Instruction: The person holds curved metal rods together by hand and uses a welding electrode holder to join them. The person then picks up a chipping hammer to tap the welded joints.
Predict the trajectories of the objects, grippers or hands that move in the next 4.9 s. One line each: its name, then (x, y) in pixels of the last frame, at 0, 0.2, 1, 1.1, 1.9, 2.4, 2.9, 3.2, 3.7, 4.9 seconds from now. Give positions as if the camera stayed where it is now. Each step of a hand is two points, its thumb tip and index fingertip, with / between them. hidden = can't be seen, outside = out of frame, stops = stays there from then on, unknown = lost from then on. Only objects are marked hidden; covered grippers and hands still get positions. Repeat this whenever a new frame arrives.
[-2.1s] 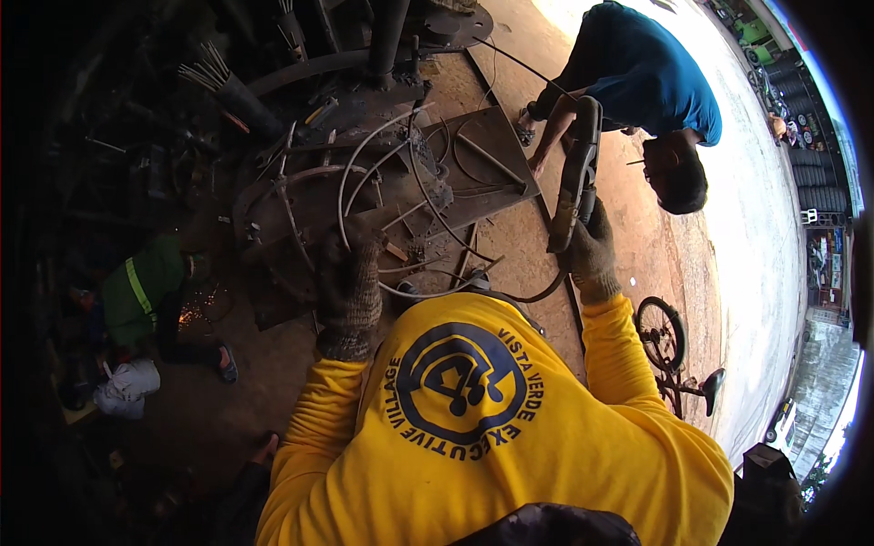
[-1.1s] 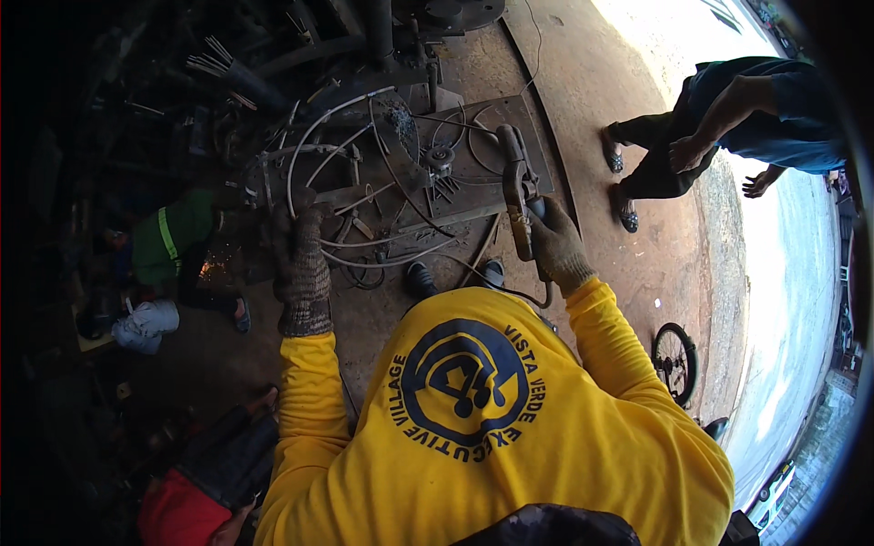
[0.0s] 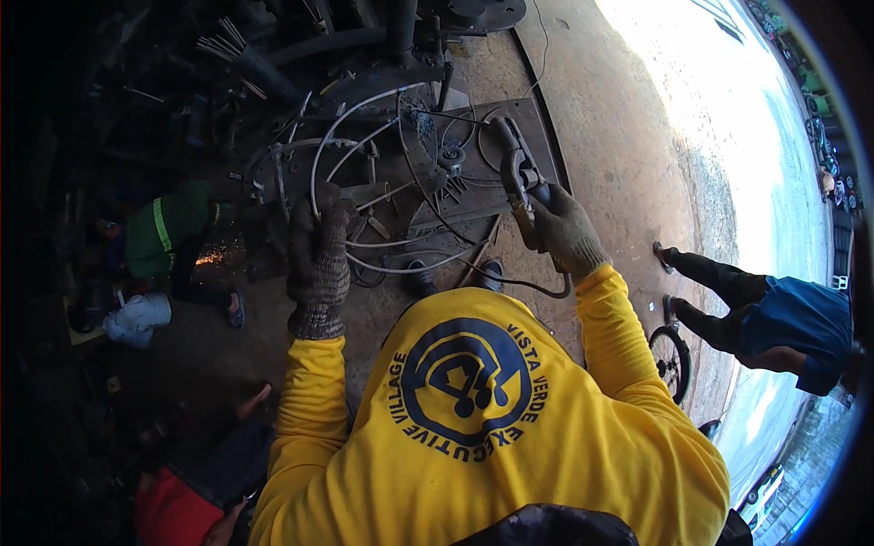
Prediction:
curved metal rod frame: (382, 184) (383, 182) (387, 180) (387, 180) (385, 179) (384, 178) (385, 178) (385, 179) (390, 177) (431, 177)
welding electrode holder: (519, 175) (535, 175) (524, 179) (525, 176) (539, 179) (529, 178) (517, 172) (522, 186) (545, 191) (559, 260)
left hand: (340, 222)/(329, 202) (342, 219)/(326, 195) (339, 213)/(329, 192) (345, 216)/(325, 191) (337, 222)/(344, 202) (331, 216)/(341, 203) (338, 219)/(346, 202) (337, 218)/(342, 196) (348, 216)/(352, 193) (375, 217)/(397, 199)
right hand: (527, 195)/(528, 199) (543, 195)/(538, 201) (536, 201)/(535, 206) (531, 202)/(530, 204) (545, 197)/(535, 202) (537, 205)/(538, 197) (528, 199)/(535, 197) (534, 209)/(535, 208) (548, 220)/(550, 206) (562, 290)/(571, 264)

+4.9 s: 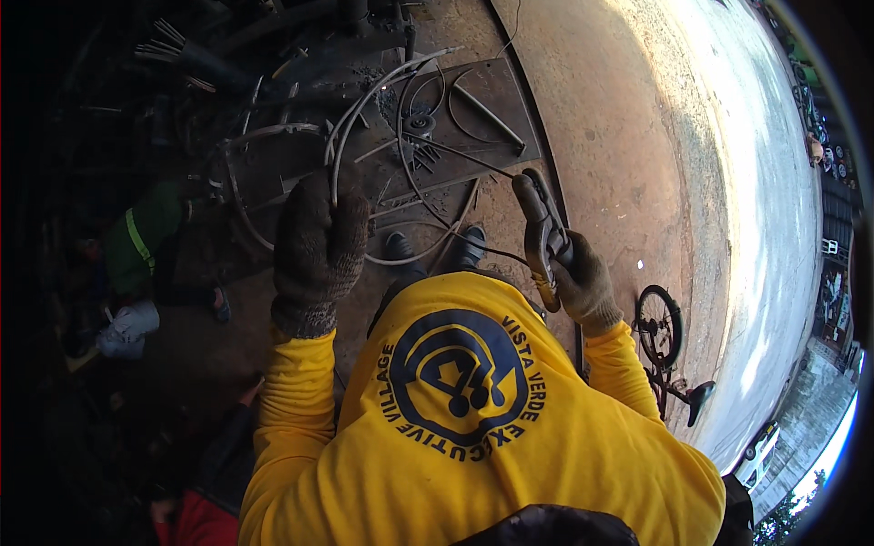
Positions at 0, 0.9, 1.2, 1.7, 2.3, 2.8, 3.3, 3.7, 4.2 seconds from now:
left hand: (333, 207)/(351, 188) (372, 200)/(362, 170) (369, 207)/(358, 177) (356, 199)/(363, 169) (357, 199)/(347, 170) (358, 201)/(346, 173) (346, 198)/(374, 176) (335, 202)/(355, 183) (333, 206)/(348, 190)

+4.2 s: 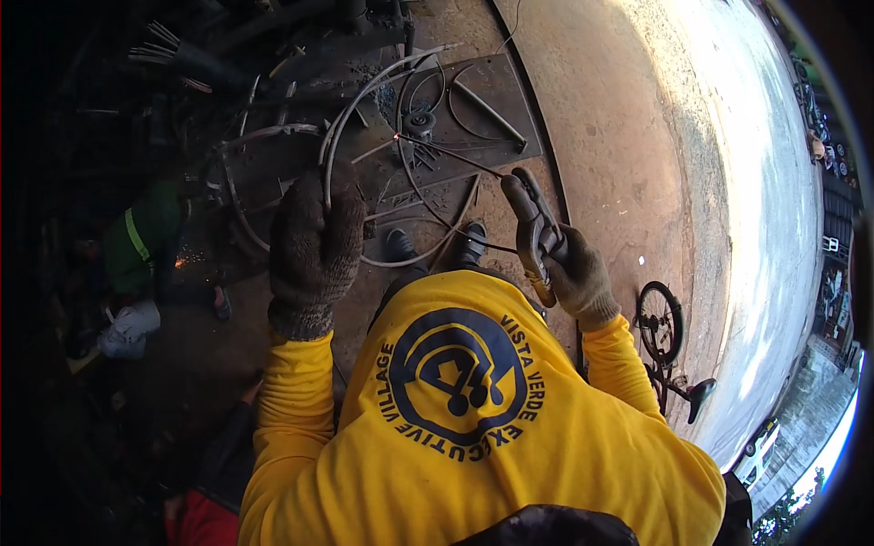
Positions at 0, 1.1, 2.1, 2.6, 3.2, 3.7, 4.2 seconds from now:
left hand: (333, 209)/(348, 193) (332, 196)/(346, 177) (332, 189)/(344, 169) (316, 194)/(328, 173) (332, 190)/(340, 174) (331, 198)/(336, 181) (334, 193)/(337, 174)

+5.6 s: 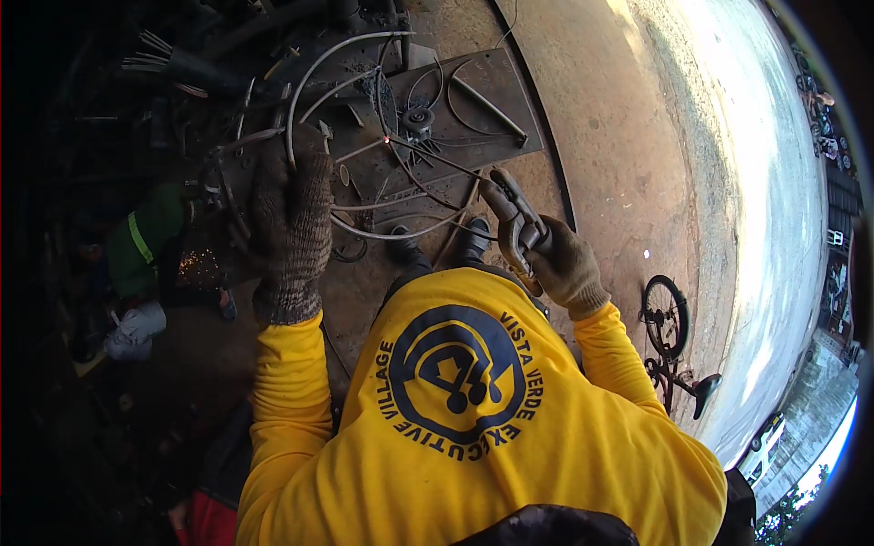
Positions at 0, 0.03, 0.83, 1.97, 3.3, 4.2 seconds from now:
curved metal rod frame: (363, 146) (363, 146) (365, 144) (369, 145) (376, 149) (357, 183)
left hand: (324, 166)/(302, 134) (323, 168)/(302, 135) (310, 169)/(325, 135) (327, 155)/(307, 129) (328, 177)/(309, 144) (283, 177)/(291, 156)

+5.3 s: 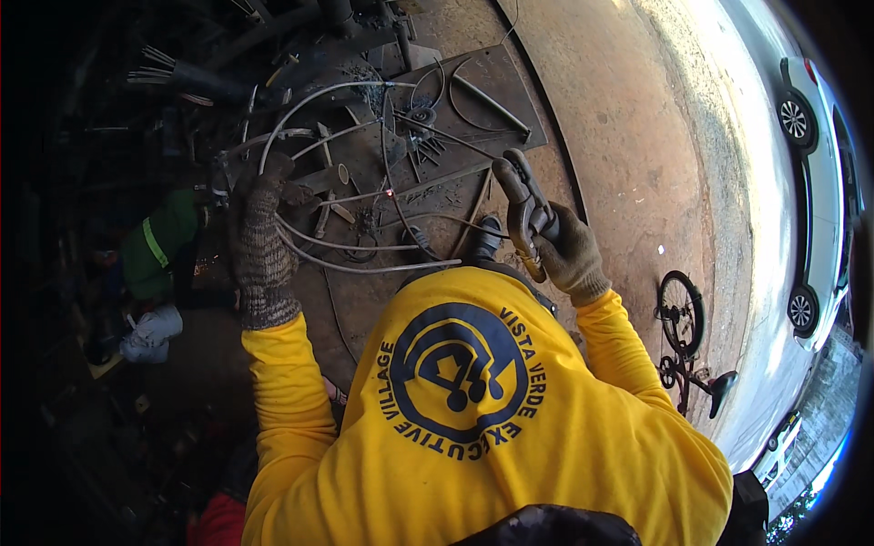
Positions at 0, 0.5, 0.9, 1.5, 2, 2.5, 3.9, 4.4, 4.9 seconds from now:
curved metal rod frame: (348, 180) (346, 134) (351, 120) (386, 120) (399, 133) stops
left hand: (266, 181)/(279, 165) (297, 185)/(279, 155) (308, 178)/(295, 154) (335, 200)/(328, 171) (354, 218)/(352, 192) (366, 218)/(362, 191) (378, 218)/(373, 188) stops

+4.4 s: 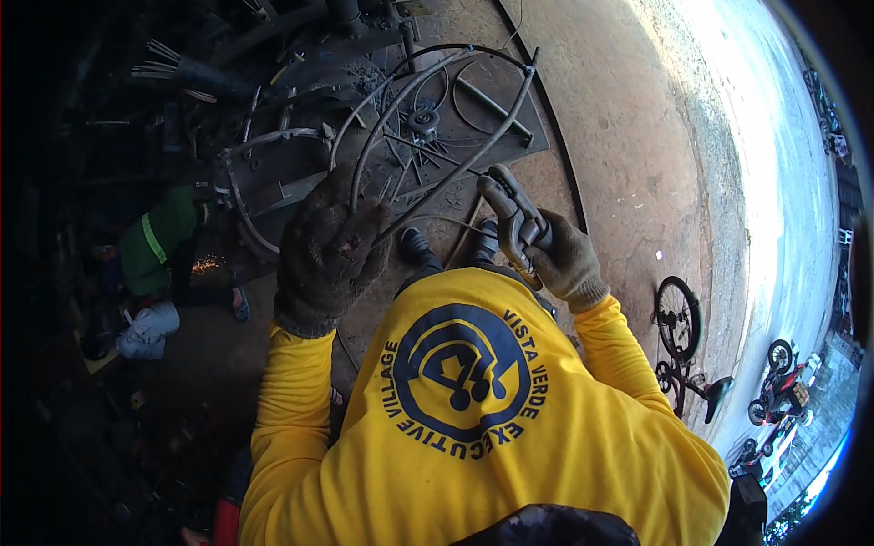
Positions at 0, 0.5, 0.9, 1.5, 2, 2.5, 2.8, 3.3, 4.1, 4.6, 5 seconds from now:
curved metal rod frame: (412, 141) (409, 140) (409, 138) (398, 132) (393, 134) (382, 136) (376, 138) (384, 136) (362, 121) (381, 117) (397, 123)
welding electrode holder: (515, 221) (516, 221) (514, 221) (523, 205) (476, 151) (481, 156) (511, 197) (522, 221) (528, 223) (518, 223) (506, 209)
left hand: (381, 223)/(375, 194) (381, 221)/(381, 191) (380, 224)/(375, 195) (365, 219)/(359, 187) (365, 218)/(365, 188) (353, 217)/(344, 186) (356, 223)/(351, 189) (368, 234)/(362, 200) (332, 194)/(317, 163) (349, 189)/(340, 155) (370, 212)/(362, 190)
right hand: (522, 253)/(535, 214) (524, 253)/(535, 213) (523, 254)/(535, 215) (527, 240)/(537, 212) (489, 180)/(497, 167) (494, 191)/(499, 168) (516, 231)/(524, 207) (525, 253)/(534, 225) (529, 255)/(539, 225) (522, 256)/(534, 225) (510, 244)/(527, 207)

